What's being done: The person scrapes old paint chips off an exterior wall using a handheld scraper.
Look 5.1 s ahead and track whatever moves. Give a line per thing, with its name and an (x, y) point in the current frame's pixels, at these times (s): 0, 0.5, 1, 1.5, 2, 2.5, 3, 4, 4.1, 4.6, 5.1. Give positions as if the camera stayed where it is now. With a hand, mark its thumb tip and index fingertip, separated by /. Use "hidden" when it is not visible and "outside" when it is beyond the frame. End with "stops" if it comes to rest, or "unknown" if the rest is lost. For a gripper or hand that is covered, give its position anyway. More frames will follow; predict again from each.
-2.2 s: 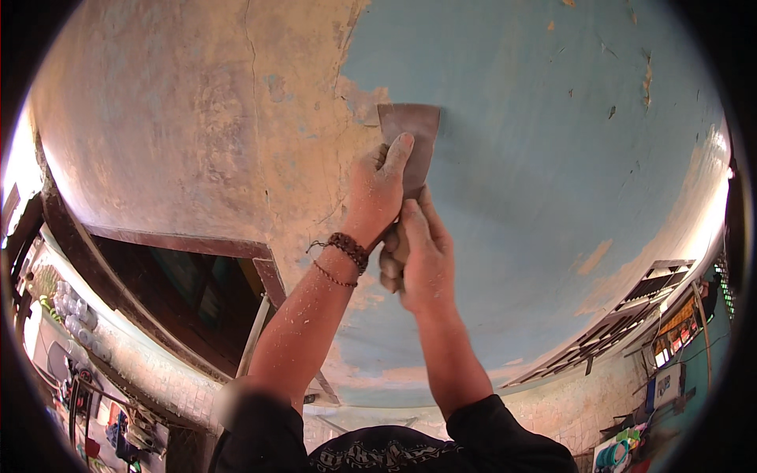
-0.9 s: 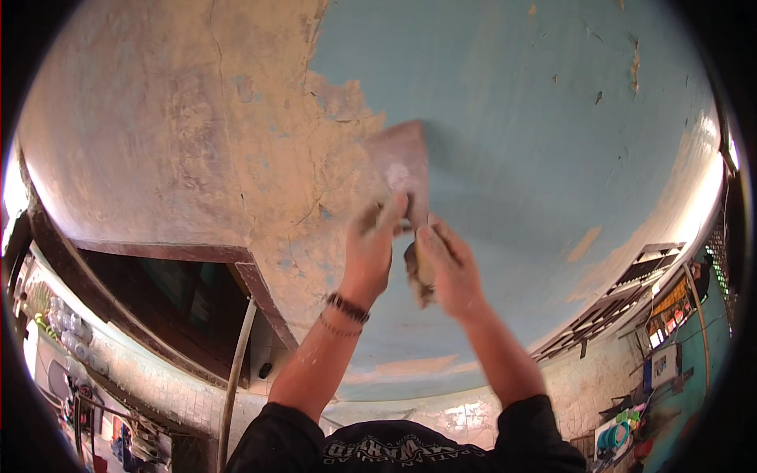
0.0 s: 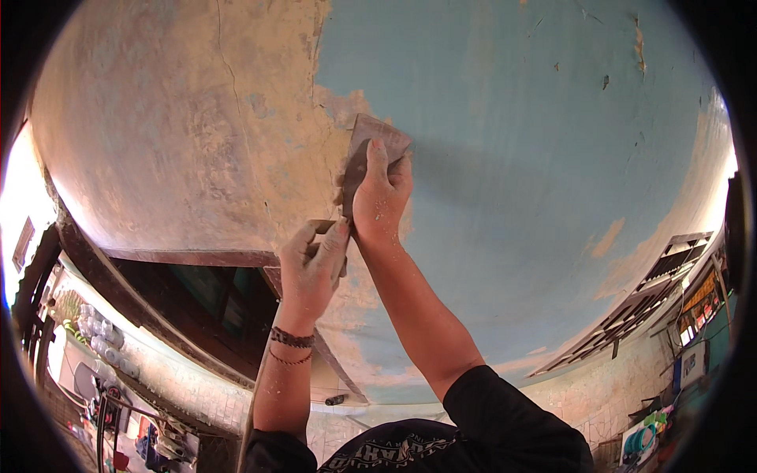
metal paint scraper: (352, 195) (373, 191) (379, 197) (394, 173) (377, 185) (369, 145) (357, 174) (347, 161) (341, 144) (330, 162) (320, 144)
left hand: (342, 225)/(348, 233) (363, 223)/(368, 240) (378, 220)/(384, 236) (397, 203)/(405, 220) (380, 212)/(389, 229) (371, 181)/(381, 200) (358, 199)/(366, 219) (344, 192)/(357, 211) (341, 181)/(354, 202) (329, 186)/(344, 203) (312, 180)/(327, 195)
right hand: (376, 142)/(372, 147) (395, 136)/(388, 151) (396, 129)/(395, 143) (401, 112)/(398, 124) (386, 121)/(387, 139) (378, 91)/(379, 109) (368, 108)/(379, 119) (359, 99)/(361, 115) (356, 91)/(357, 108) (349, 100)/(352, 115) (337, 91)/(337, 107)

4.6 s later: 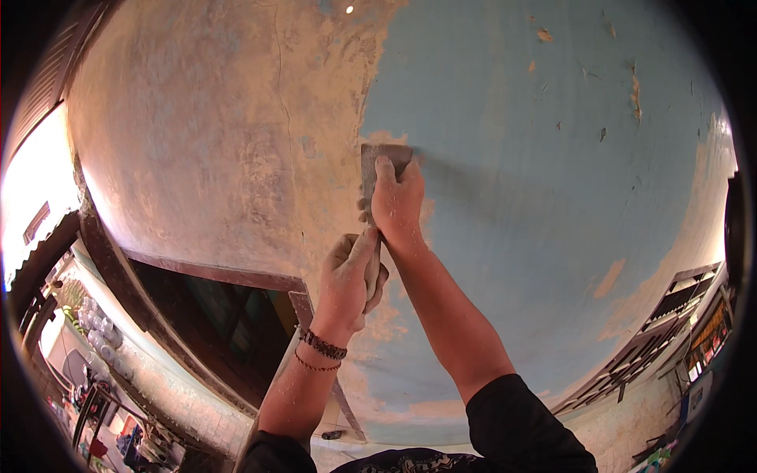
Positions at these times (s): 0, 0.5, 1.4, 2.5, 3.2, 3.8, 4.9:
metal paint scraper: (369, 203) (362, 187) (356, 203) (373, 166) (379, 144) (378, 131) (406, 106)
left hand: (369, 223)/(380, 238) (355, 217)/(366, 230) (350, 224)/(358, 236) (367, 188)/(376, 204) (373, 157)/(383, 180) (372, 135)/(392, 150) (402, 110)/(420, 126)
right hand: (388, 152)/(388, 165) (379, 144)/(377, 156) (374, 152)/(374, 167) (391, 121)/(390, 136) (392, 92)/(397, 108) (394, 84)/(399, 91) (408, 55)/(413, 67)

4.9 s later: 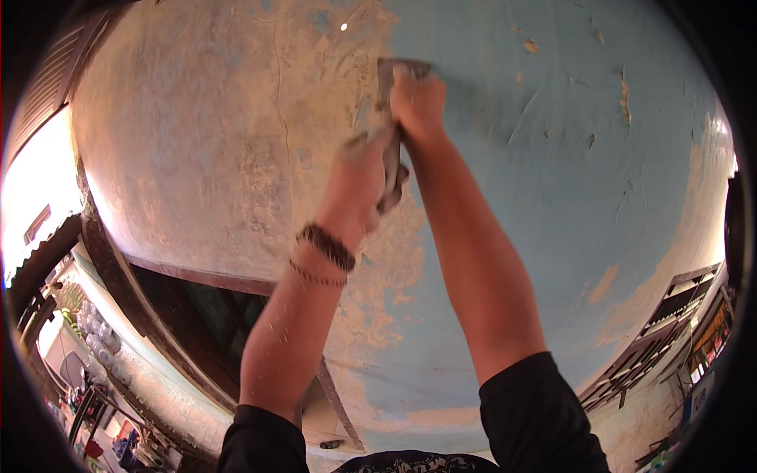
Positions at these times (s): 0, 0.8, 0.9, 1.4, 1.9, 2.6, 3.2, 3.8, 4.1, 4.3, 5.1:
metal paint scraper: (392, 118) (378, 190) (378, 204) (366, 195) (354, 183) (359, 153) (387, 312) (395, 244) (396, 232) (393, 238) (398, 242)
left hand: (386, 123)/(403, 138) (376, 217)/(390, 229) (378, 225)/(390, 236) (362, 221)/(376, 231) (348, 205)/(364, 214) (352, 182)/(366, 194) (379, 337)/(379, 340) (389, 260)/(390, 267) (391, 245)/(389, 250) (386, 251)/(387, 260) (389, 248)/(392, 261)
right hand: (395, 68)/(401, 80) (386, 146)/(389, 163) (387, 155)/(391, 170) (377, 150)/(384, 162) (369, 140)/(375, 153) (374, 115)/(381, 130) (397, 313)/(396, 287) (387, 231)/(391, 222) (384, 221)/(390, 212) (380, 224)/(387, 218) (387, 223)/(394, 217)

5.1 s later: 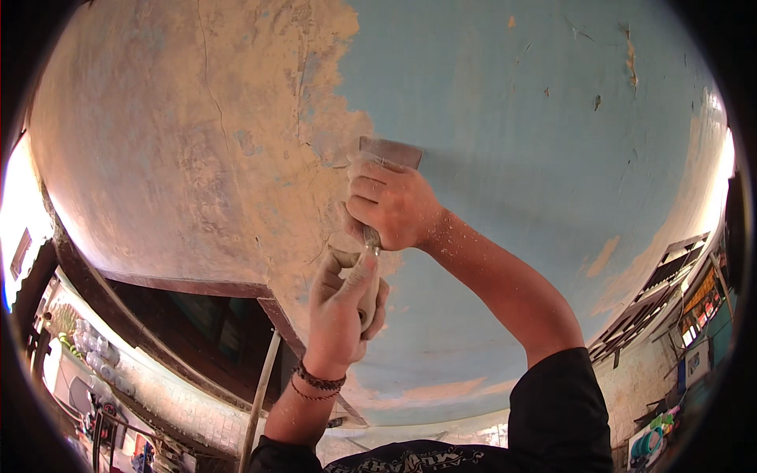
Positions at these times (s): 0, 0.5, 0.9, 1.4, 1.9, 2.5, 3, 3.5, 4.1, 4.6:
metal paint scraper: (371, 235) (374, 199) (368, 194) (368, 156) (359, 210) (352, 213) (322, 168) (333, 207) (319, 204) (312, 202)
left hand: (360, 245)/(365, 261) (362, 220)/(368, 234) (356, 207)/(362, 221) (355, 174)/(360, 194) (347, 233)/(355, 238) (341, 226)/(342, 236) (306, 192)/(315, 206) (313, 209)/(318, 219) (308, 228)/(312, 240) (295, 217)/(301, 225)
right hand: (356, 210)/(365, 204) (357, 191)/(367, 178) (352, 175)/(364, 164) (348, 148)/(360, 138) (345, 201)/(354, 190) (331, 191)/(343, 180) (309, 164)/(324, 153) (315, 179)/(329, 172) (310, 194)/(322, 187) (297, 186)/(310, 175)

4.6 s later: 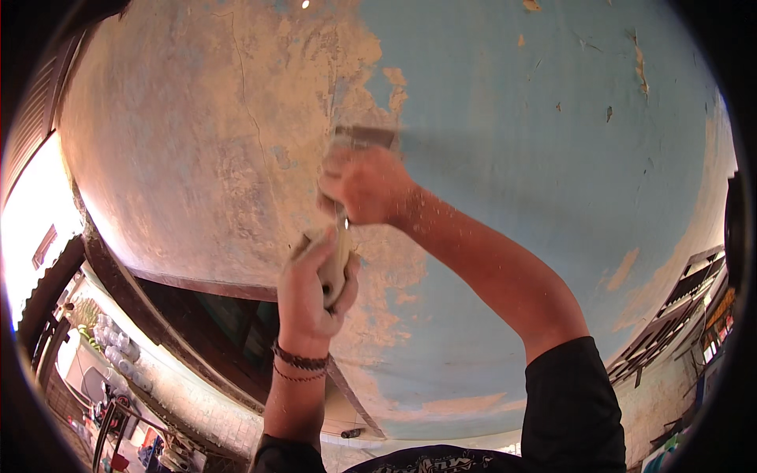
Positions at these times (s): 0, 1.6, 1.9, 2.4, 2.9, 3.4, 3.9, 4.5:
metal paint scraper: (341, 213) (367, 170) (351, 152) (362, 116) (354, 65) (359, 75) (351, 51) (356, 73)
left hand: (325, 225)/(330, 233) (349, 173)/(348, 186) (337, 166)/(340, 180) (344, 123)/(352, 141) (334, 75)/(341, 91) (341, 74)/(348, 91) (333, 65)/(342, 81) (339, 86)/(339, 102)
right hand: (328, 198)/(340, 188) (352, 158)/(368, 149) (335, 140)/(352, 131) (343, 106)/(359, 96) (341, 70)/(357, 59) (343, 71)/(355, 59) (344, 61)/(354, 52) (344, 80)/(358, 68)

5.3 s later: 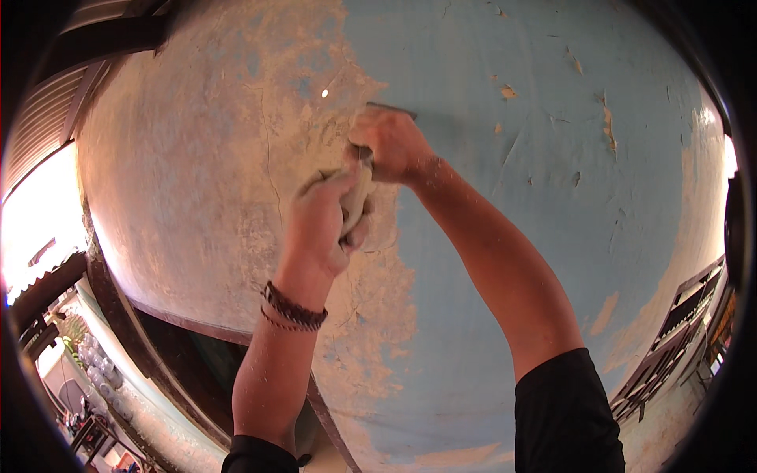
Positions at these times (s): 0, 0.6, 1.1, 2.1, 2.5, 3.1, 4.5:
metal paint scraper: (364, 156) (374, 310) (389, 459) (480, 409) (535, 327) (538, 239) (524, 253)
left hand: (350, 164)/(352, 178) (368, 327)/(366, 330) (385, 463)/(382, 468) (320, 395)/(317, 394) (249, 337)/(255, 342) (249, 335)/(261, 327) (238, 342)/(241, 335)
right hand: (355, 153)/(366, 149) (365, 303)/(371, 296) (464, 468)/(471, 464) (476, 424)/(469, 425) (522, 349)/(522, 348) (533, 265)/(546, 241) (528, 282)/(537, 257)

